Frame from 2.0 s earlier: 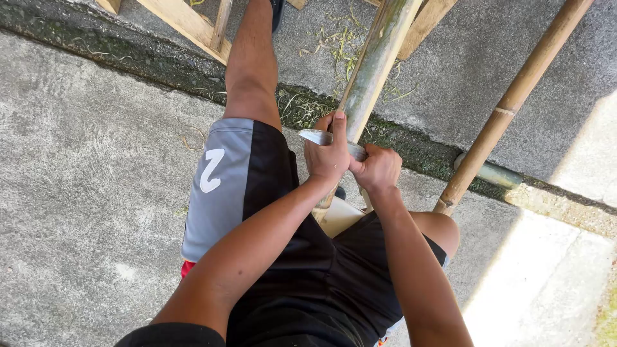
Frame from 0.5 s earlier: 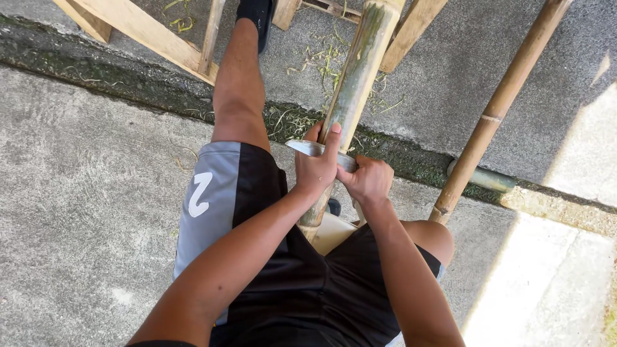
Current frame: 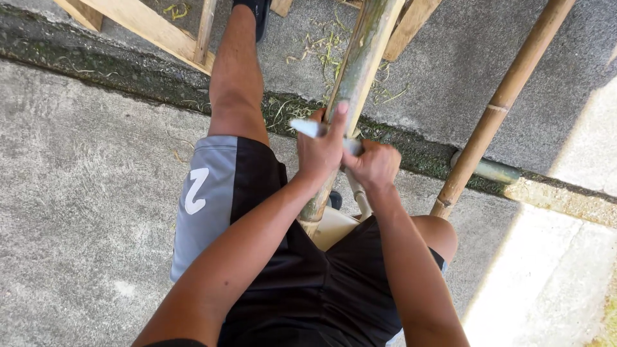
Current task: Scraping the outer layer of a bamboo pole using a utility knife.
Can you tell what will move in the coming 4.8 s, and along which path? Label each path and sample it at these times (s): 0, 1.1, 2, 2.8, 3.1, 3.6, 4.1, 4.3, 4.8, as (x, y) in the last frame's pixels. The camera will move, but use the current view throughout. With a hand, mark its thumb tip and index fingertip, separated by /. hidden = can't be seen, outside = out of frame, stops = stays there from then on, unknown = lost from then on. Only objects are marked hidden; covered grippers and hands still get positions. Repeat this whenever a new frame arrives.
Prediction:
steel-bladed knife: (345, 143) (378, 30) hidden (353, 112) (361, 71) (360, 76) (376, 23) (367, 49) (377, 32)
left hand: (346, 110)/(336, 127) outside/(363, 19) outside/(378, 0) (352, 67)/(340, 78) (364, 19)/(350, 62) (364, 31)/(349, 76) outside/(365, 5) (371, 1)/(355, 45) outside/(361, 35)
right hand: (335, 148)/(361, 158) (364, 34)/(397, 64) (379, 13)/(379, 51) (340, 119)/(366, 133) (351, 76)/(372, 101) (352, 79)/(374, 106) (364, 25)/(390, 54) (360, 50)/(382, 80) (366, 43)/(386, 72)

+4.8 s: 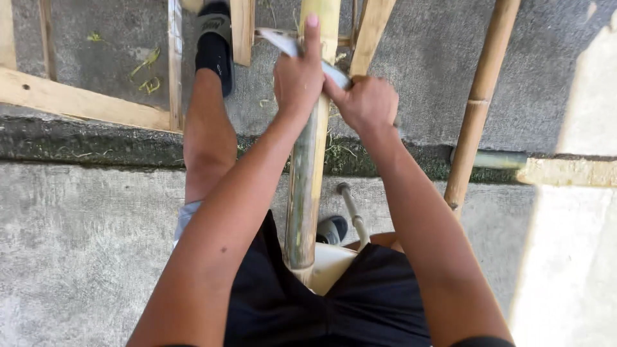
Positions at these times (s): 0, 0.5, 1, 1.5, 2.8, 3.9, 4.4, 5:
steel-bladed knife: (329, 71) (330, 73) (330, 83) (334, 88) (334, 61) (342, 97) (352, 44) (377, 200)
green, partly scraped bamboo pole: (309, 145) (309, 145) (309, 145) (309, 145) (309, 145) (321, 138) (324, 136) (319, 146)
left hand: (311, 32)/(315, 76) (316, 28)/(316, 71) (318, 38)/(318, 79) (325, 44)/(321, 85) outside/(319, 45) (338, 140)/(291, 112) (349, 142)/(308, 110) (327, 134)/(306, 113)
right hand: (320, 84)/(351, 103) (320, 86)/(349, 100) (321, 90)/(351, 100) (321, 93)/(350, 110) (324, 61)/(339, 93) (344, 113)/(365, 140) (346, 65)/(353, 101) (365, 193)/(357, 209)

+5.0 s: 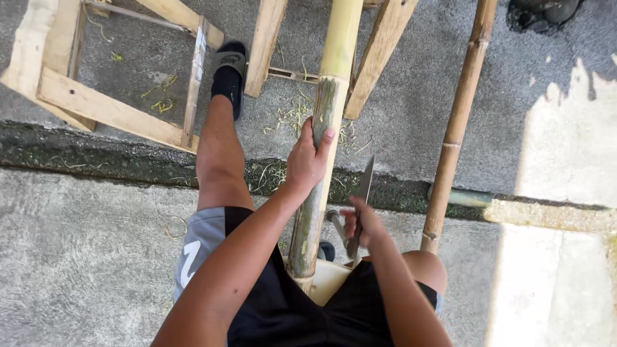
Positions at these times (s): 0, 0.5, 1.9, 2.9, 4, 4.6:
steel-bladed knife: (362, 204) (366, 233) (324, 203) (323, 176) (326, 178) (329, 157)
left hand: (330, 131)/(312, 116) (314, 214)/(309, 208) (317, 205)/(305, 178) (315, 198)/(306, 175) (321, 203)/(307, 175) (322, 205)/(309, 177)
right hand: (352, 197)/(344, 211) (351, 230)/(348, 246) (317, 208)/(340, 215) (315, 183)/(337, 190) (323, 183)/(343, 188) (326, 164)/(345, 178)

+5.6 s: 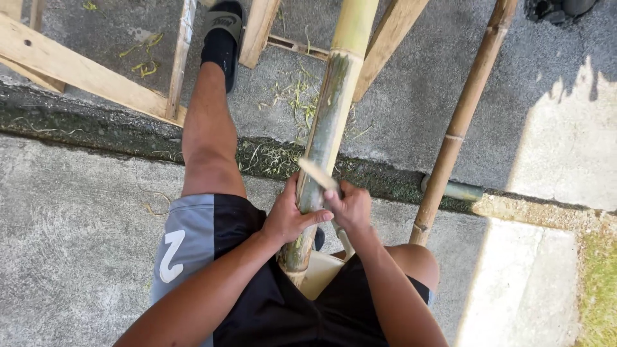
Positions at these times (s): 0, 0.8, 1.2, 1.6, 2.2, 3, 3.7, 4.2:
steel-bladed knife: (328, 182) (333, 155) (332, 157) (335, 139) (348, 109) (332, 188) (329, 197) (355, 90)
left hand: (330, 217)/(311, 172) (331, 213)/(313, 171) (330, 210)/(311, 167) (331, 209)/(311, 166) (331, 213)/(308, 171) (334, 218)/(312, 174) (330, 221)/(322, 190) (330, 219)/(308, 170)
right hand: (327, 187)/(338, 194) (330, 165)/(340, 168) (330, 166)/(336, 174) (334, 149)/(338, 156) (346, 120)/(352, 129) (329, 198)/(345, 196) (328, 200)/(341, 196) (357, 103)/(362, 121)

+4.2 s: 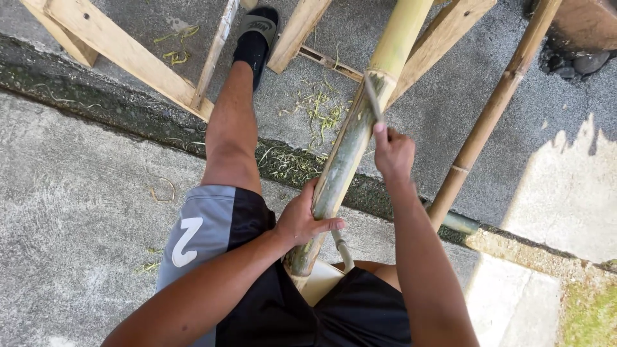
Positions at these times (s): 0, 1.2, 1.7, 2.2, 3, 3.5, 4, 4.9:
steel-bladed knife: (377, 111) (332, 221) (327, 215) (330, 214) stops
left hand: (344, 225)/(324, 178) (315, 198)/(316, 167) (317, 187)/(318, 169) (318, 177)/(324, 170) (324, 171)/(324, 169) (327, 169)/(326, 173) (323, 172)/(327, 176) (321, 174)/(325, 171)
right hand: (379, 122)/(378, 140) (333, 231)/(346, 242) (320, 223)/(344, 234) (321, 222)/(347, 234) (323, 220)/(349, 232) stops

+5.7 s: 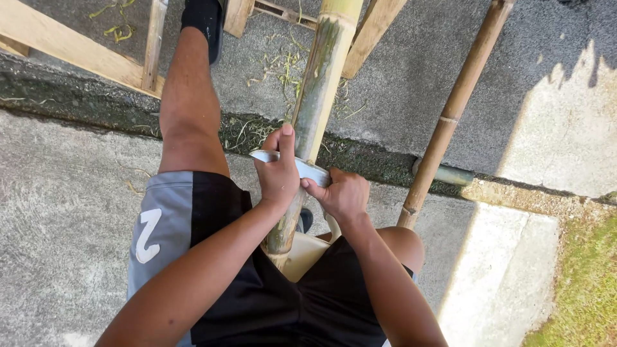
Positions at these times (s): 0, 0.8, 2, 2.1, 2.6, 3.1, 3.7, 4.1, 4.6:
steel-bladed knife: (309, 173) (314, 183) (321, 176) (323, 160) (321, 154) (320, 172) (324, 159) (332, 105) (347, 50)
left hand: (288, 131)/(296, 139) (291, 141)/(300, 152) (307, 136)/(309, 148) (308, 117)/(306, 134) (305, 107)/(302, 120) (304, 133)/(300, 141) (306, 114)/(305, 128) (323, 54)/(308, 87) outside/(325, 34)
right hand: (300, 187)/(333, 191) (303, 191)/(338, 197) (311, 186)/(342, 191) (312, 169)/(343, 177) (309, 163)/(341, 172) (309, 182)/(342, 188) (310, 170)/(343, 175) (322, 116)/(348, 133) (334, 59)/(368, 86)

